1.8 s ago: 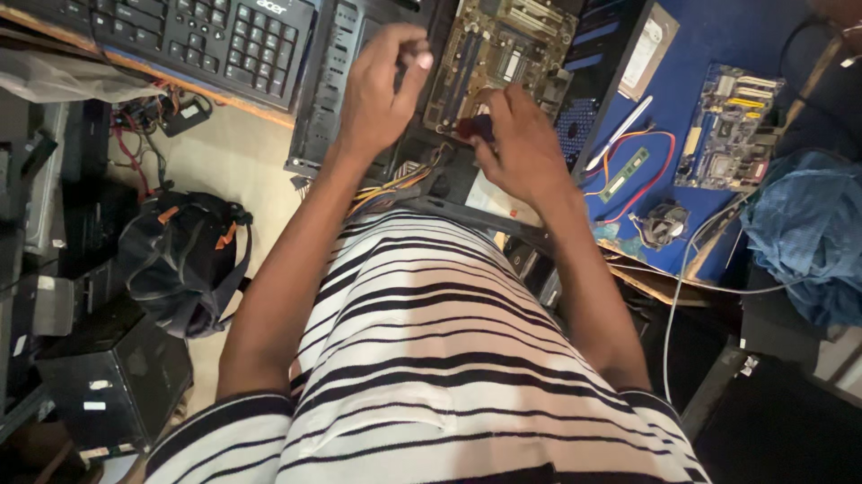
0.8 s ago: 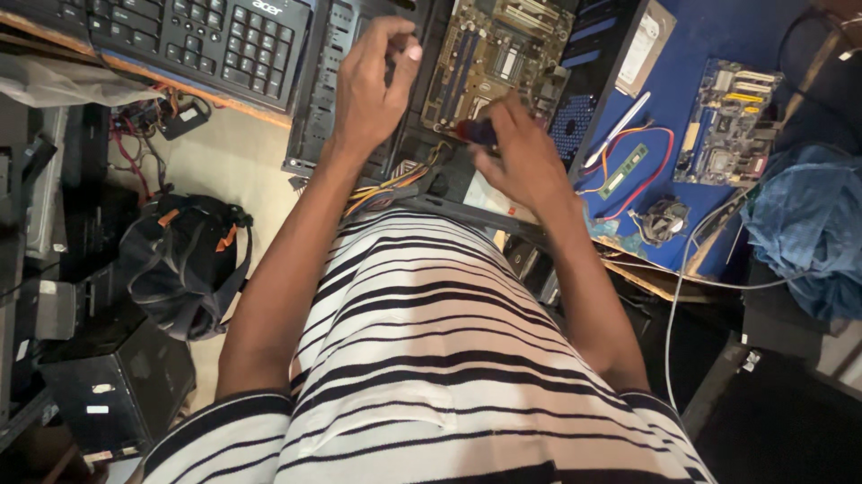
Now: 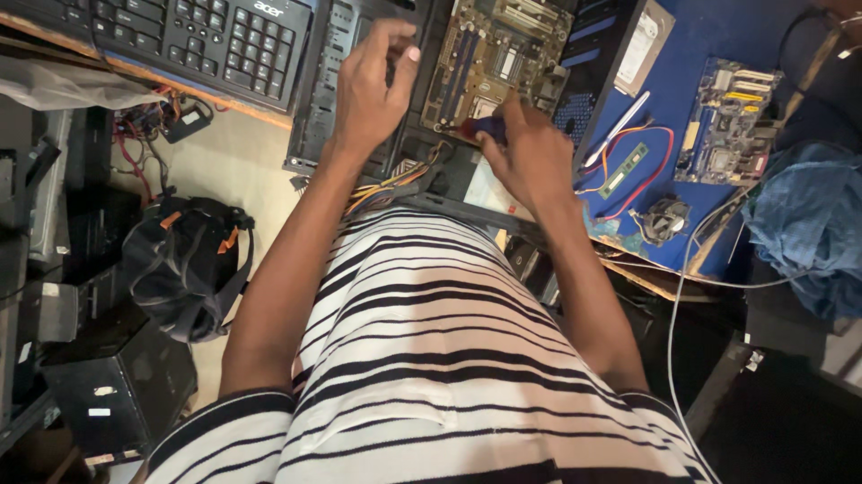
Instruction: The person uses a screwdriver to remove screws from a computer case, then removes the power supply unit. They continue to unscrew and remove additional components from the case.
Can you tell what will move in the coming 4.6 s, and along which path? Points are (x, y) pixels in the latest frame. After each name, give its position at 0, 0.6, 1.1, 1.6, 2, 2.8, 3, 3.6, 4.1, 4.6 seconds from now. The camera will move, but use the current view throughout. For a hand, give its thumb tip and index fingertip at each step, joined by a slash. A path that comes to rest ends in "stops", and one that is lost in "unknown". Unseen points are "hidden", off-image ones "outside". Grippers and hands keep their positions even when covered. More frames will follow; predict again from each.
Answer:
screwdriver with red and blue handle: (475, 129) (509, 124) (553, 123) (523, 150) (510, 170) (506, 207) (478, 204) (464, 203) (454, 196) (456, 193)
small silver screw: hidden hidden (453, 62) (448, 76) (466, 100) hidden hidden hidden hidden hidden
left hand: (412, 49)/(406, 30) (420, 77)/(430, 63) (468, 115)/(477, 101) (494, 126)/(505, 118) (493, 148)/(496, 145) (490, 188)/(495, 184) (455, 176)/(455, 176) (439, 178)/(441, 181) (426, 172)/(428, 177) (428, 168)/(430, 171)
right hand: (482, 137)/(508, 98) (546, 136)/(567, 121) (626, 150)/(622, 140) (574, 181)/(562, 169) (558, 142)/(572, 122) (562, 142)/(570, 135) (636, 161)/(641, 164) (581, 148)/(579, 147) (586, 132)/(586, 131) (591, 128)/(592, 122)

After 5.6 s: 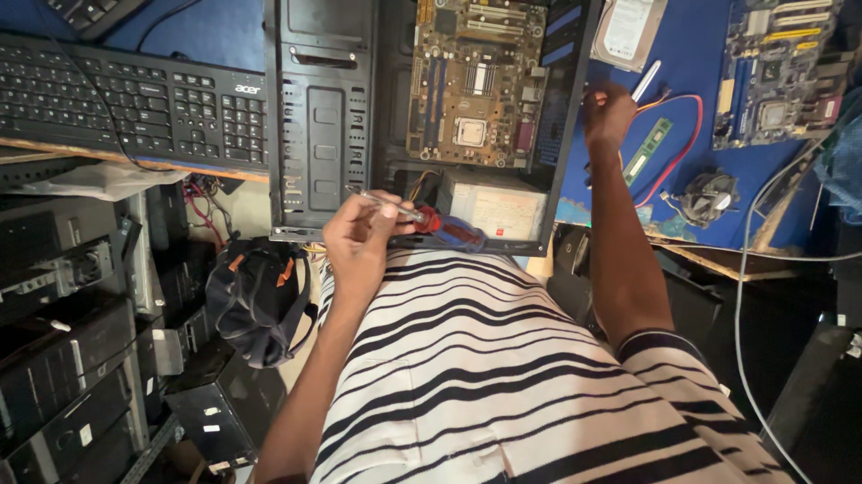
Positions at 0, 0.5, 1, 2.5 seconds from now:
screwdriver with red and blue handle: (426, 219) (425, 207) (447, 172) outside
left hand: (390, 205)/(395, 203) (378, 187)/(388, 184) (363, 166)/(386, 165) (337, 180)/(334, 169)
right hand: (594, 91)/(591, 86) (595, 149)/(585, 153) (499, 165)/(511, 156) outside

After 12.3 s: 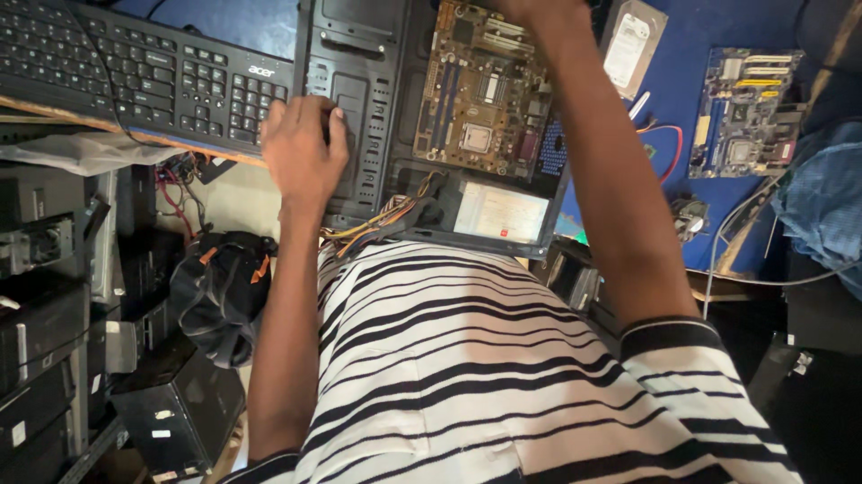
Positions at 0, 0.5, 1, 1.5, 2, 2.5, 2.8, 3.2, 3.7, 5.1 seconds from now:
left hand: (337, 113)/(330, 111) (337, 114)/(331, 112) (441, 3)/outside outside outside outside (471, 0)/outside outside outside outside

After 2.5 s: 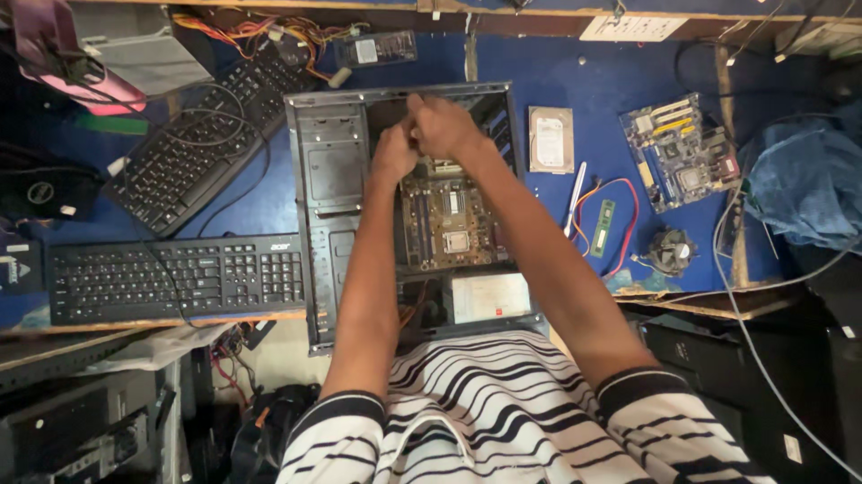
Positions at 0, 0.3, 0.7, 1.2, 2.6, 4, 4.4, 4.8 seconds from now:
right hand: (415, 133)/(418, 108) (405, 135)/(425, 108) (420, 143)/(418, 109) (411, 130)/(429, 106) (408, 138)/(410, 102) (411, 145)/(408, 100) (399, 129)/(423, 103) (414, 150)/(401, 101)

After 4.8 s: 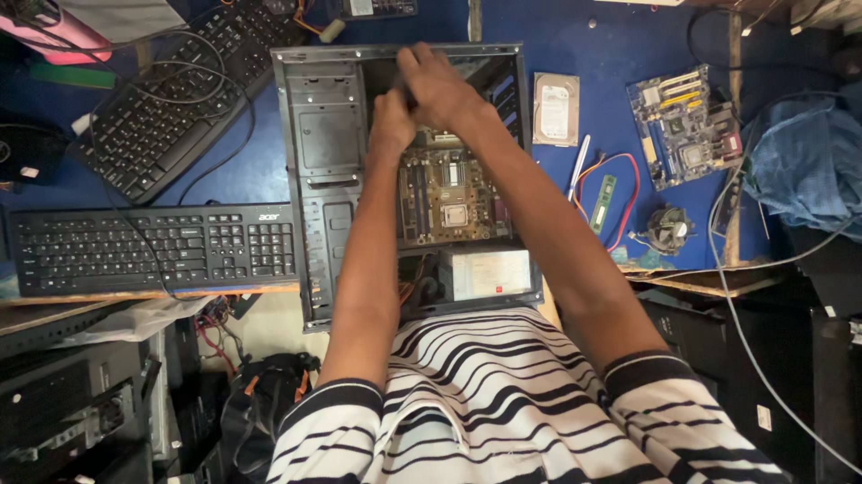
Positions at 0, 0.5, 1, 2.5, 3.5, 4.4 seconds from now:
left hand: (415, 105)/(409, 96) (415, 87)/(410, 90) (419, 103)/(417, 95) (423, 103)/(419, 97) (423, 169)/(417, 157) (421, 170)/(409, 145)
right hand: (416, 116)/(405, 60) (407, 92)/(414, 53) (407, 96)/(414, 60) (405, 95)/(422, 58) (416, 89)/(409, 47) (395, 89)/(414, 60)

